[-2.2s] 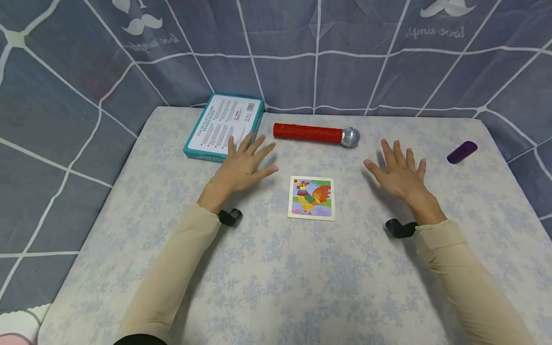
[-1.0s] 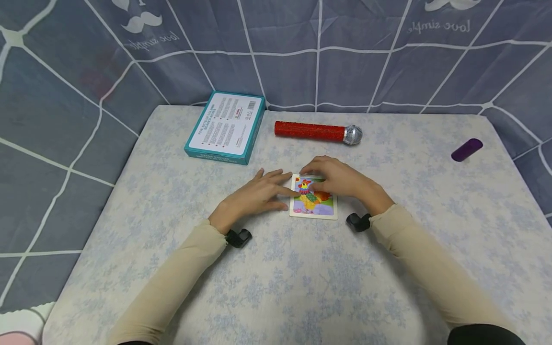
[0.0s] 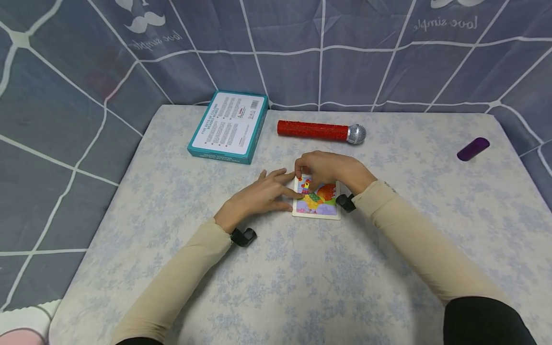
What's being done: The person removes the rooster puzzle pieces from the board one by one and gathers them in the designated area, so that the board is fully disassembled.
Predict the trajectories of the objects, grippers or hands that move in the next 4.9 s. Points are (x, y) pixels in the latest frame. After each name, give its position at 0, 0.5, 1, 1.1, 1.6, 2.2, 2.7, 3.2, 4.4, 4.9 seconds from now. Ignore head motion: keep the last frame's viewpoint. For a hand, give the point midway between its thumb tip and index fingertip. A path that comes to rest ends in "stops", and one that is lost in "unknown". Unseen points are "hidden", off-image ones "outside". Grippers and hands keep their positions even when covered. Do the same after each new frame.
puzzle piece with rooster head and sun: (304, 184) (304, 184) (303, 185) (303, 185) (303, 185) (304, 185) (306, 184) (305, 182) (323, 178) (352, 184)
right hand: (303, 186) (302, 187) (301, 188) (301, 187) (302, 187) (303, 190) (303, 190) (303, 188) (319, 170) (348, 176)

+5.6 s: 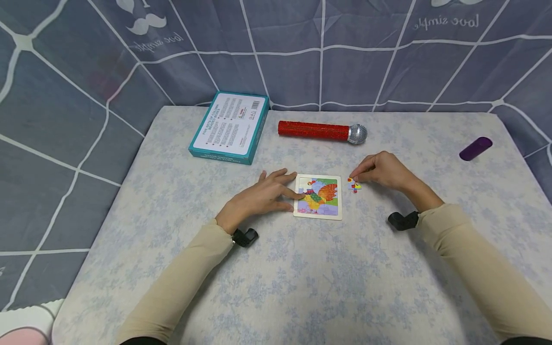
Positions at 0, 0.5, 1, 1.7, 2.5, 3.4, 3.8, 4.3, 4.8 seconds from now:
light blue sky puzzle piece: (318, 184) (318, 184) (318, 184) (318, 182) (333, 180) (372, 186) stops
right hand: (350, 178) (331, 176) (310, 186) (309, 185) (335, 174) (372, 179) (372, 179) (352, 176) (325, 185)

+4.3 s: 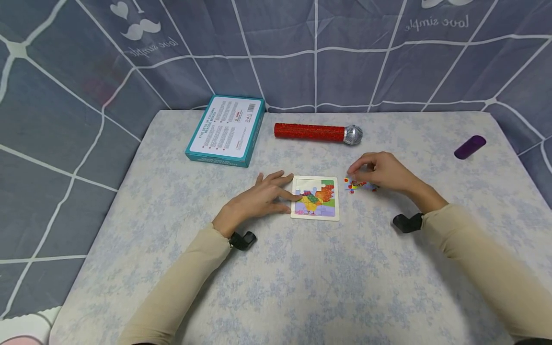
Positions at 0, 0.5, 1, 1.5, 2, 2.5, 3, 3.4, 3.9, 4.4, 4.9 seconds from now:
green and orange tail-tip puzzle piece: (327, 187) (327, 187) (327, 187) (328, 186) (329, 186) (351, 185) (390, 187) stops
right hand: (348, 176) (322, 186) (324, 190) (324, 190) (324, 181) (346, 176) (384, 177) (383, 179) (381, 181) (377, 174) (315, 190)

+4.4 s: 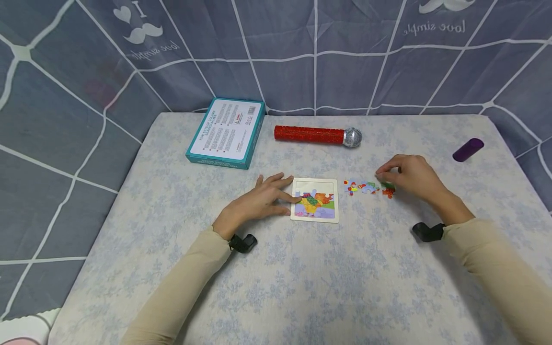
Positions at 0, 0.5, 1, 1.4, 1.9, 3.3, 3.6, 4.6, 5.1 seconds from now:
purple rooster chest puzzle piece: (304, 199) (304, 199) (304, 199) (304, 199) (303, 199) (305, 197) (305, 196) (326, 195) (352, 202)
right hand: (376, 176) (315, 192) (304, 199) (303, 199) (302, 199) (299, 200) (299, 199) (319, 191) (348, 200)

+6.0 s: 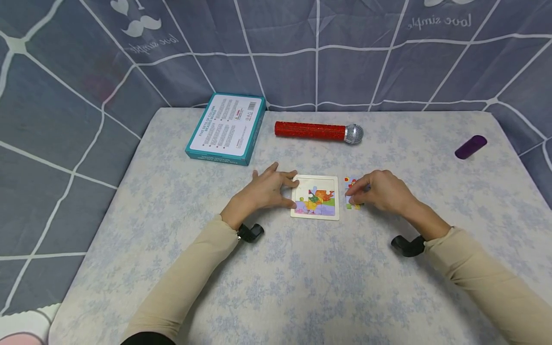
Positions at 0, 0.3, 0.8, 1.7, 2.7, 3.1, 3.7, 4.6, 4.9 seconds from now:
green and yellow wing puzzle piece: (315, 197) (315, 197) (315, 197) (315, 197) (317, 193) (347, 200) (373, 205) stops
right hand: (348, 199) (350, 200) (338, 192) (318, 197) (319, 191) (350, 193) (376, 198) (375, 199) (365, 192)

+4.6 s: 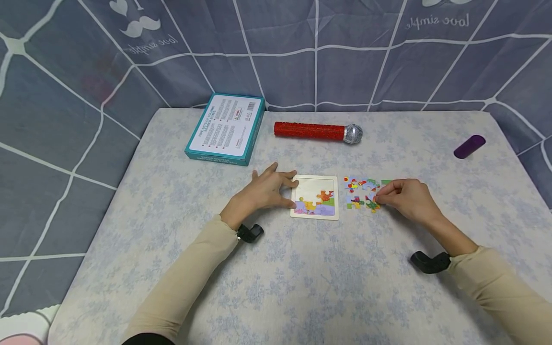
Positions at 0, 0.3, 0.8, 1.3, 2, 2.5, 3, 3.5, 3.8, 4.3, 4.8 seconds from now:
orange tail and grass puzzle piece: (326, 196) (326, 196) (326, 196) (325, 196) (326, 194) (357, 195) (394, 203) stops
right hand: (375, 199) (365, 192) (328, 193) (325, 197) (328, 190) (359, 189) (395, 197) (392, 200) (387, 192) (336, 197) (304, 206)

